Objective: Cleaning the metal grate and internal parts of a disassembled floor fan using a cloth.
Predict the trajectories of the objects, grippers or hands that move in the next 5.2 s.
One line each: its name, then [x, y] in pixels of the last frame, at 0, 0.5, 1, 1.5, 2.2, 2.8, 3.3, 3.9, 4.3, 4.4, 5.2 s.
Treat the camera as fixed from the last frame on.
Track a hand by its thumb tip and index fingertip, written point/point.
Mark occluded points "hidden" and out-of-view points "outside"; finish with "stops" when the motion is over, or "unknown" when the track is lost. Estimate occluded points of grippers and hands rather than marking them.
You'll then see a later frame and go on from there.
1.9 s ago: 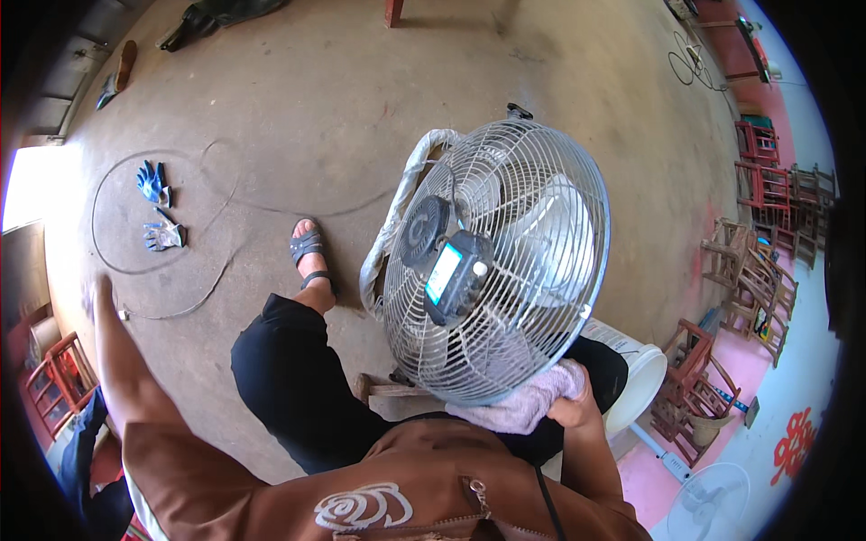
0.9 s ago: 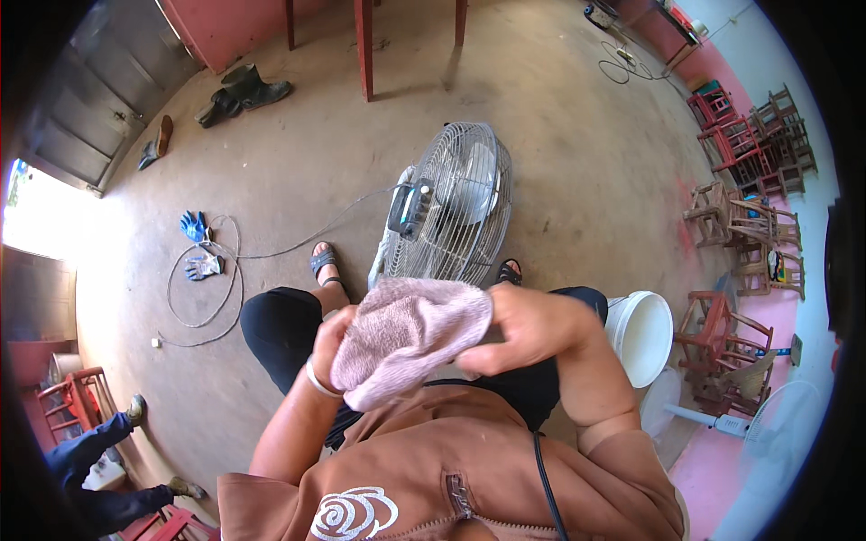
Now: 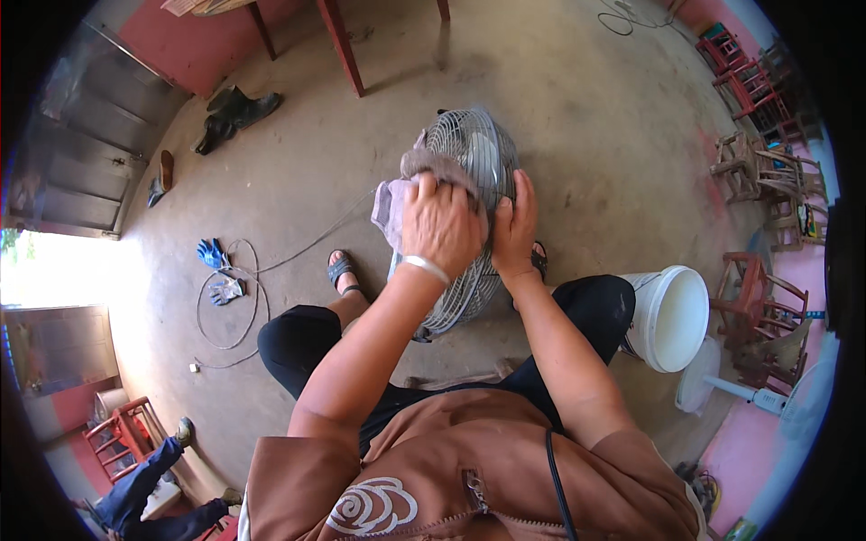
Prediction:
metal cage floor fan: [463, 210] [468, 207] [458, 218] [459, 223] [459, 221] [454, 218] [446, 213] [452, 206] [451, 206] [449, 206] [421, 197]
pink cleaning cloth: [417, 192] [416, 197] [398, 261] [409, 210] [407, 223] [413, 176] [418, 168] [463, 113] [419, 152] [415, 166] [426, 178]
left hand: [472, 213]/[462, 203] [470, 202]/[462, 189] [374, 274]/[386, 267] [432, 196]/[443, 185] [440, 227]/[452, 214] [456, 182]/[460, 169] [436, 143]/[435, 140] [460, 111]/[462, 114] [446, 159]/[451, 149] [440, 187]/[444, 180] [431, 163]/[434, 164]
right hand: [503, 201]/[520, 174] [499, 203]/[516, 175] [503, 203]/[516, 173] [516, 207]/[525, 177] [530, 212]/[534, 183] [530, 213]/[535, 183] [514, 213]/[524, 181] [516, 216]/[529, 185] [518, 220]/[530, 189] [522, 219]/[533, 190] [456, 205]/[479, 164]

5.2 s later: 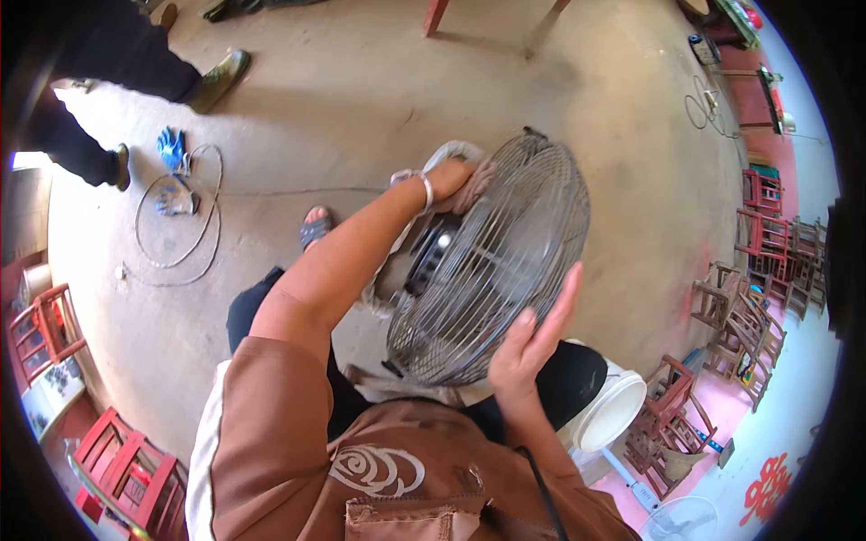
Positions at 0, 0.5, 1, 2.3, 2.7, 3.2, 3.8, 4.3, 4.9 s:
metal cage floor fan: [484, 260] [475, 275] stops
pink cleaning cloth: [467, 189] [470, 261] [432, 285] [394, 327] [376, 295] [376, 292] [379, 288] [377, 248] [374, 275]
left hand: [483, 179]/[483, 177] [524, 326]/[512, 312] [484, 314]/[469, 298] [443, 351]/[432, 337] [414, 278]/[410, 282] [415, 270]/[410, 268] [427, 288]/[424, 284] [428, 189]/[425, 194] [420, 256]/[413, 255]
right hand: [529, 310]/[574, 272] [578, 323]/[592, 278] [577, 313]/[592, 277] [588, 315]/[598, 276] [583, 309]/[599, 269] [569, 308]/[600, 275] [595, 304]/[599, 270] [598, 325]/[589, 292] [598, 317]/[593, 285]

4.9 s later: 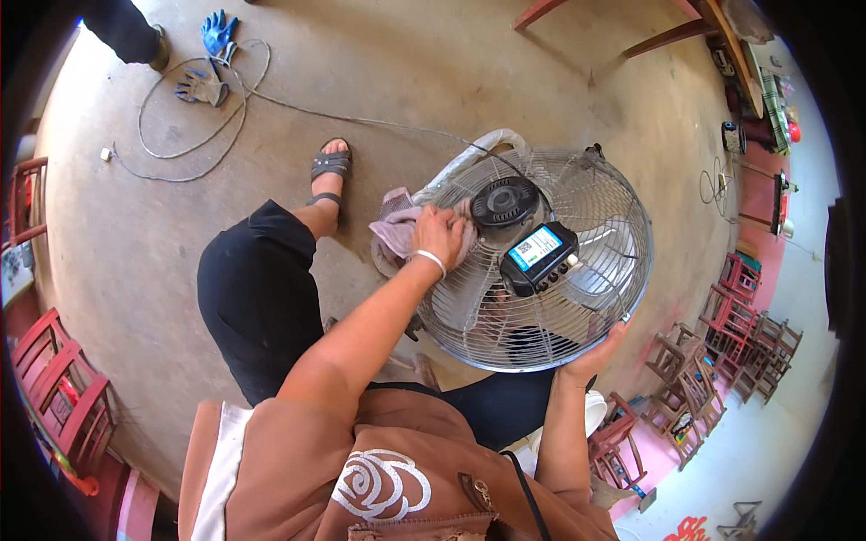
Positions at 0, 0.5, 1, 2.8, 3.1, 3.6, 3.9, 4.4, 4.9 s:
pink cleaning cloth: [409, 227] [410, 207] [410, 210] [469, 155] [440, 185] [388, 227] [413, 226] [429, 266] [409, 277]
left hand: [464, 224]/[454, 220] [487, 170]/[475, 164] [466, 176]/[447, 176] [486, 168]/[478, 151] [431, 198]/[421, 190] [386, 236]/[384, 242] [406, 226]/[394, 219] [449, 261]/[436, 245] [418, 260]/[401, 258]
right hand: [624, 326]/[622, 299] [624, 338]/[617, 309] [619, 326]/[625, 297] [604, 344]/[615, 328] [624, 342]/[621, 311] [617, 320]/[627, 295] [618, 317]/[628, 296] [616, 309]/[625, 290] [614, 302]/[625, 286]

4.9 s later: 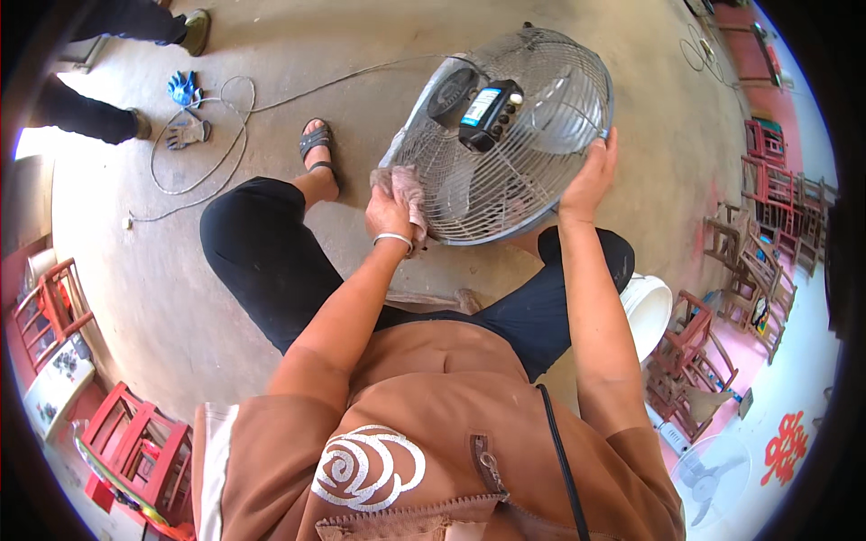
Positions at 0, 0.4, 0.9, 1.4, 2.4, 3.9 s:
metal cage floor fan: [503, 135] [496, 133] [512, 146] [531, 161] [501, 160] [503, 156]
pink cleaning cloth: [405, 199] [488, 208] [428, 225] [417, 235] [428, 250] [409, 239]
left hand: [405, 179]/[393, 186] [522, 215]/[498, 192] [443, 241]/[431, 214] [417, 245]/[415, 227] [437, 236]/[455, 237] [432, 262]/[422, 252]

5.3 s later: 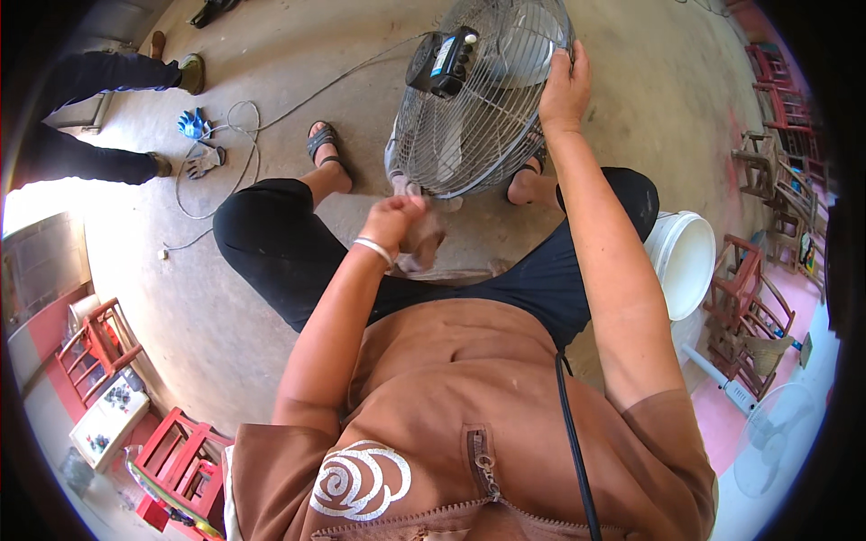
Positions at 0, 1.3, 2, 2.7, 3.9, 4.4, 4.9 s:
metal cage floor fan: [476, 95] [537, 80] [517, 58] [507, 71] [528, 55] [523, 64] [519, 72]
pink cleaning cloth: [419, 237] [563, 237] [500, 130] [537, 43] [531, 41] [529, 25] [540, 64]
left hand: [418, 212]/[417, 207] [574, 213]/[582, 198] [485, 102]/[458, 59] [513, 126]/[474, 64] [506, 139]/[478, 73] [509, 133]/[475, 62] [501, 122]/[472, 57]
right hand: [558, 51]/[575, 42] [519, 219]/[520, 202] [476, 174]/[487, 150] [531, 27]/[548, 3] [507, 83]/[529, 48] [542, 43]/[559, 21] [562, 67]/[550, 61]

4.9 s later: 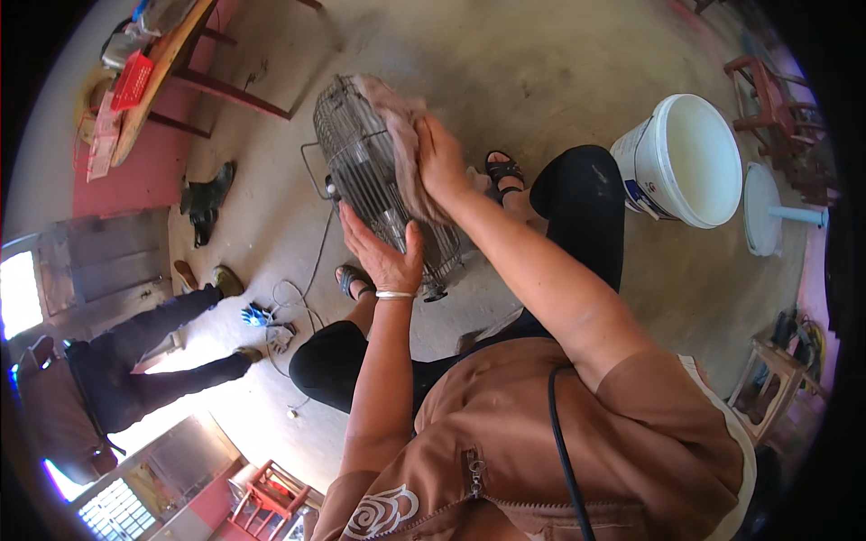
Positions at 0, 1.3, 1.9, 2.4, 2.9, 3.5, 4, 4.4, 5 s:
metal cage floor fan: [382, 183] [402, 186] [382, 180] stops
pink cleaning cloth: [403, 142] [505, 258] [469, 246] [457, 271] [501, 300] [496, 240] [583, 227] [682, 238] [669, 277]
left hand: [410, 224]/[344, 207] [422, 468]/[429, 470] [421, 340]/[419, 345] [434, 316]/[413, 284] [508, 322]/[504, 303] [508, 268]/[494, 251] [597, 281]/[569, 249] [672, 268]/[654, 241] [687, 326]/[656, 311]
right hand: [418, 128]/[410, 127] [482, 233]/[470, 239] [463, 248]/[454, 249] [452, 265]/[441, 265] [610, 232]/[612, 223] [632, 255]/[630, 247] [645, 314]/[645, 300] [736, 344]/[736, 344] [816, 245]/[821, 264]

